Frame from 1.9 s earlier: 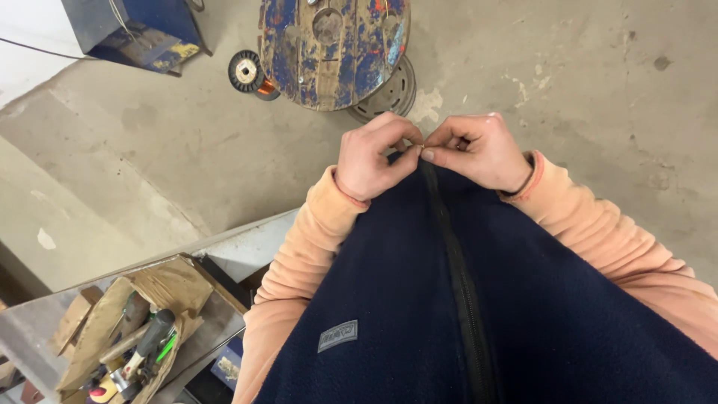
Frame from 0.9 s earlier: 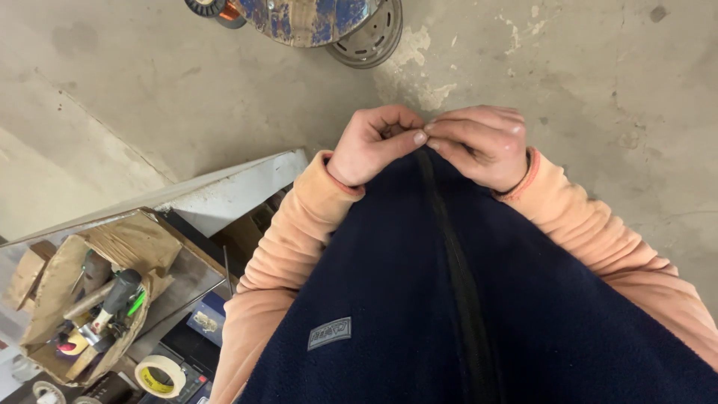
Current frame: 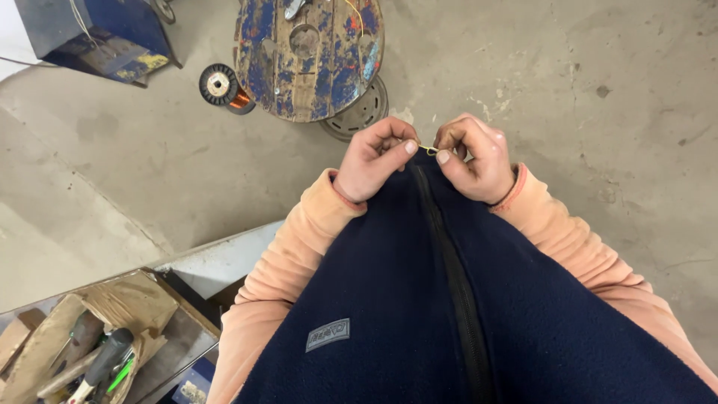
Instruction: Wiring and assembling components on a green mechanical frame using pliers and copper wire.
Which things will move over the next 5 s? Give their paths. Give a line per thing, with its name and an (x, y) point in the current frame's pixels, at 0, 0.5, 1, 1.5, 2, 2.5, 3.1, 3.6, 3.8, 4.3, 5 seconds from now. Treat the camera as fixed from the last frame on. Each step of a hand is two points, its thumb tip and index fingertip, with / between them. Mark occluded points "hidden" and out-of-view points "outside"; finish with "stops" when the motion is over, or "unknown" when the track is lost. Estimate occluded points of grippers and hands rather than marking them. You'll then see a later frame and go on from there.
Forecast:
yellow string piece: (427, 148) (392, 132) (445, 117) (414, 143) (382, 129) (371, 203) (255, 166) (222, 141) (204, 111) (150, 76) outside
yellow string piece: hidden hidden hidden hidden (414, 132) (386, 161) (316, 88) (313, 68) (312, 60) (309, 42) (309, 42)
left hand: (412, 146)/(415, 139) (319, 110)/(323, 106) (245, 110)/(241, 107) (408, 151)/(401, 155) (342, 146)/(332, 123) (367, 197)/(365, 202) (237, 151)/(255, 156) (180, 127)/(211, 128) (158, 100)/(194, 101) (140, 65)/(150, 65) outside/(121, 0)
right hand: (441, 148)/(445, 144) (453, 139)/(456, 138) (453, 119)/(456, 118) (430, 142)/(432, 135) (435, 135)/(436, 130) (412, 136)/(413, 131) (334, 77)/(337, 72) unknown

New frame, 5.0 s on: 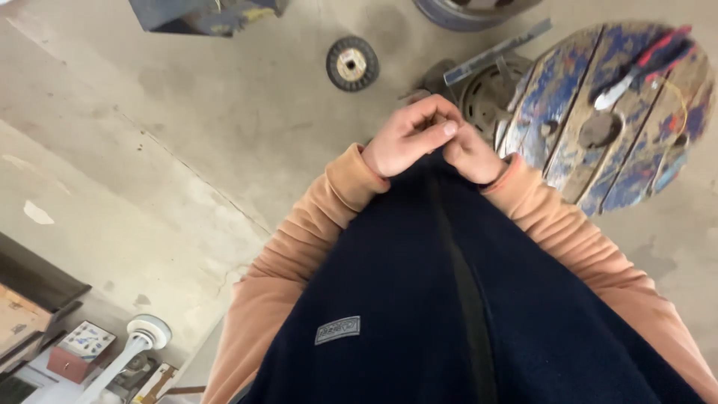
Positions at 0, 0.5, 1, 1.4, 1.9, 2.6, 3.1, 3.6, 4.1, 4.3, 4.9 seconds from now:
yellow string piece: (455, 103) (451, 4) outside outside outside (580, 46) (583, 81) (578, 27) outside outside outside
short copper wire: hidden hidden hidden hidden hidden (504, 194) (488, 196) (503, 132) outside outside outside
left hand: (451, 129)/(460, 125) (412, 0)/outside outside outside outside (574, 22)/(598, 20) (582, 54)/(604, 54) (572, 0)/outside outside outside outside
right hand: (449, 152)/(427, 119) (473, 13)/(465, 26) outside outside outside (517, 237)/(521, 236) (498, 218)/(490, 220) (535, 237)/(524, 238) unknown

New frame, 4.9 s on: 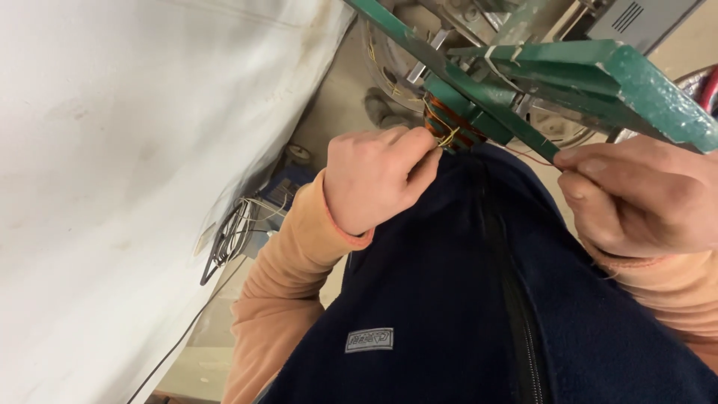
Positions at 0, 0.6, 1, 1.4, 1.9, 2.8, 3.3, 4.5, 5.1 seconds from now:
yellow string piece: (448, 138) (450, 130) (449, 127) (451, 124) (447, 128) hidden hidden (475, 130) (457, 127)
short copper wire: (527, 156) (519, 144) (508, 142) (516, 143) (512, 146) (509, 144) (511, 154) hidden hidden
left hand: (434, 149)/(421, 151) (440, 139)/(420, 143) (442, 138)/(422, 139) (444, 135)/(425, 140) (451, 140)/(439, 118) (448, 131)/(466, 101) (460, 133)/(467, 106) (470, 121)/(465, 115) (452, 132)/(454, 120)
right hand: (570, 169)/(582, 160) (546, 151)/(553, 149) (527, 156)/(535, 151) (534, 152)/(543, 147) (536, 154)/(548, 149) (534, 148)/(554, 146) (540, 159)/(550, 162) unknown

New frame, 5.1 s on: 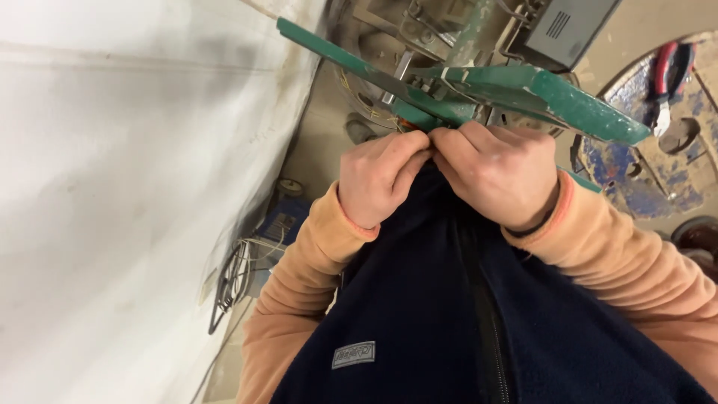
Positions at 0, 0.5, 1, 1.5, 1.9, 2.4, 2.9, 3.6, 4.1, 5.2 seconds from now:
yellow string piece: (430, 146) (417, 146) (440, 150) (437, 149) (430, 160) (428, 151) (432, 154) (424, 143) (429, 136) (445, 154)
left hand: (427, 151)/(426, 141) (385, 170)/(388, 159) (415, 182)/(416, 180) (426, 181)/(440, 164) (419, 177)/(429, 170) (415, 168)/(425, 161) (418, 171)/(430, 165) (391, 169)/(401, 163) (409, 177)/(421, 173) (428, 166)/(436, 156)
right hand: (438, 151)/(441, 138) (456, 147)/(461, 143) (458, 163)/(464, 159) (442, 184)/(442, 177) (455, 164)/(448, 152) (437, 153)/(439, 145) (446, 164)/(452, 157) (469, 123)/(482, 138) (447, 111)/(453, 126) (443, 183)/(455, 180)

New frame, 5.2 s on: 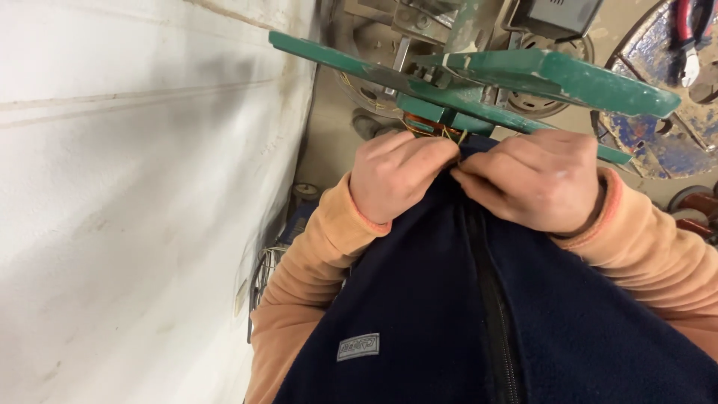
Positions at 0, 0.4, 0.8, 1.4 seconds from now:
yellow string piece: (460, 140) (445, 140) (443, 138) (432, 142)
left hand: (444, 155)/(451, 143) (440, 156)/(442, 143) (440, 157)/(439, 146) (430, 159)/(441, 150)
right hand: (462, 170)/(474, 166) (462, 156)/(458, 133) (458, 144)/(463, 136) (448, 138)/(437, 127)

